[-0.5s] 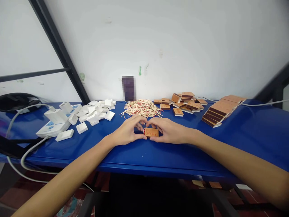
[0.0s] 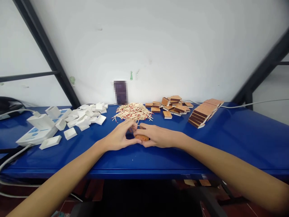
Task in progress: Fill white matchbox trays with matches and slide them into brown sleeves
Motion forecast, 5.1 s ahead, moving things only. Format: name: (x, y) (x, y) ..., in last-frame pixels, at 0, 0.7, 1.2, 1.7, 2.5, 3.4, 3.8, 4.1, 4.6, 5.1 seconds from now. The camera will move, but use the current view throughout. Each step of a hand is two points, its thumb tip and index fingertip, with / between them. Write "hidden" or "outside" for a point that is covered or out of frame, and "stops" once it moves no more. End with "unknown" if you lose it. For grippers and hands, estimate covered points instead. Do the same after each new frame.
brown matchbox sleeve: (142, 138) (160, 136) hidden hidden (191, 126) stops
white matchbox tray: (101, 119) (101, 119) (105, 120) (108, 121) (139, 139) stops
left hand: (141, 141)/(136, 132) (134, 130)/(133, 132) (121, 120)/(119, 122) (108, 123)/(111, 120) (130, 119)/(132, 121) (134, 124)/(135, 126) (136, 126)/(136, 127) (133, 122)/(135, 123) (131, 123)/(136, 125) (129, 123)/(131, 125)
right hand: (142, 144)/(137, 140) (158, 141)/(159, 140) (180, 129)/(179, 130) (184, 123)/(187, 124) (147, 127)/(147, 125) (142, 126)/(139, 126) (144, 128)/(140, 130) (143, 125)/(138, 126) (140, 128)/(134, 129) (141, 127)/(139, 129)

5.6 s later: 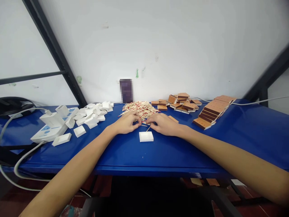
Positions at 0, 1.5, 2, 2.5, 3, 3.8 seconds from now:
right hand: (150, 124)/(146, 126) (152, 129)/(148, 131) (151, 128)/(152, 129) (154, 120)/(149, 123) (147, 123)/(145, 123) (150, 124)/(145, 126)

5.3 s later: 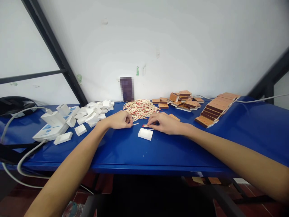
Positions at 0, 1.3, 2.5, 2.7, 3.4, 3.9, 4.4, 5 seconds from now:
left hand: (131, 126)/(130, 128) (140, 124)/(144, 125) (138, 120)/(143, 120) (138, 121)/(143, 119) (138, 120)/(143, 119) (142, 120)/(146, 119) (138, 118)/(142, 119) (140, 123)/(144, 124)
right hand: (149, 126)/(146, 128) (148, 127)/(146, 128) (150, 120)/(145, 121) (151, 120)/(146, 121) (153, 117)/(149, 118) (150, 117)/(145, 119) (150, 121)/(145, 122) (148, 127)/(142, 127)

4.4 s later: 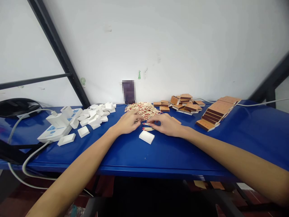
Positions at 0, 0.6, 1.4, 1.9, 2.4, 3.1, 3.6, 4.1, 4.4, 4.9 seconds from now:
left hand: (140, 121)/(144, 121) (142, 126)/(146, 127) (148, 128)/(147, 128) (146, 128)/(145, 128) (145, 128)/(143, 127) (144, 129)/(143, 128) (147, 127)/(143, 128) (146, 127)/(143, 128) (146, 127)/(143, 128) (146, 134)/(143, 135)
right hand: (151, 124)/(146, 124) (149, 129)/(144, 130) (149, 130)/(146, 129) (147, 128)/(144, 129) (147, 128)/(145, 129) (148, 128)/(145, 129) (151, 128)/(147, 129) (150, 127)/(147, 129) (150, 128)/(147, 129) (150, 136)/(149, 137)

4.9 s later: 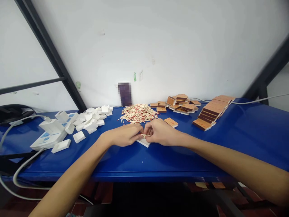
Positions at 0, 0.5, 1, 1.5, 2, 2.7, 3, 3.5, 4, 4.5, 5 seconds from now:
small bunch of matches: (146, 135) (146, 137) (146, 139) (146, 140) (146, 139) (147, 138) (147, 138) (147, 137) (146, 142) stops
left hand: (143, 136)/(140, 138) (141, 141)/(141, 140) (143, 146)/(141, 140) (145, 147)/(143, 141) (145, 147)/(143, 141) (145, 146)/(145, 139) (145, 145)/(144, 140) (145, 145)/(145, 141) (139, 124)/(139, 126) (138, 125)/(140, 125) (138, 126)/(140, 128)
right hand: (147, 139)/(146, 140) (147, 140)/(148, 140) (149, 142)/(148, 141) (151, 141)/(146, 142) (150, 139)/(148, 141) (153, 136)/(147, 137) (151, 137)/(148, 139) (150, 138)/(146, 139) (153, 124)/(147, 123) (147, 126)/(142, 126) (150, 123)/(151, 125)

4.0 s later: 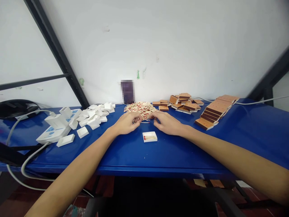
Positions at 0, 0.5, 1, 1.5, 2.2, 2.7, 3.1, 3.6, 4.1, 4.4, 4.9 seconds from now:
few red-tipped matches: hidden hidden (146, 124) (147, 125) (144, 127) (146, 126) (145, 125) (141, 128) (141, 128) (142, 128) (144, 128)
left hand: (142, 122)/(141, 123) (140, 122)/(142, 122) (141, 123)/(142, 125) (145, 125)/(147, 124) (142, 124)/(145, 127) (141, 125)/(146, 128) (140, 126)/(145, 126) (136, 120)/(130, 126) (136, 121)/(131, 126) (135, 116)/(133, 120) (134, 114)/(133, 118)
right hand: (155, 121)/(149, 120) (150, 123)/(144, 124) (152, 120)/(153, 122) (155, 118)/(151, 119) (152, 121)/(150, 122) (151, 123)/(147, 125) (150, 125)/(148, 127) (144, 129)/(143, 130) (144, 129)/(141, 129) (144, 127)/(143, 129) (146, 129)/(146, 131)

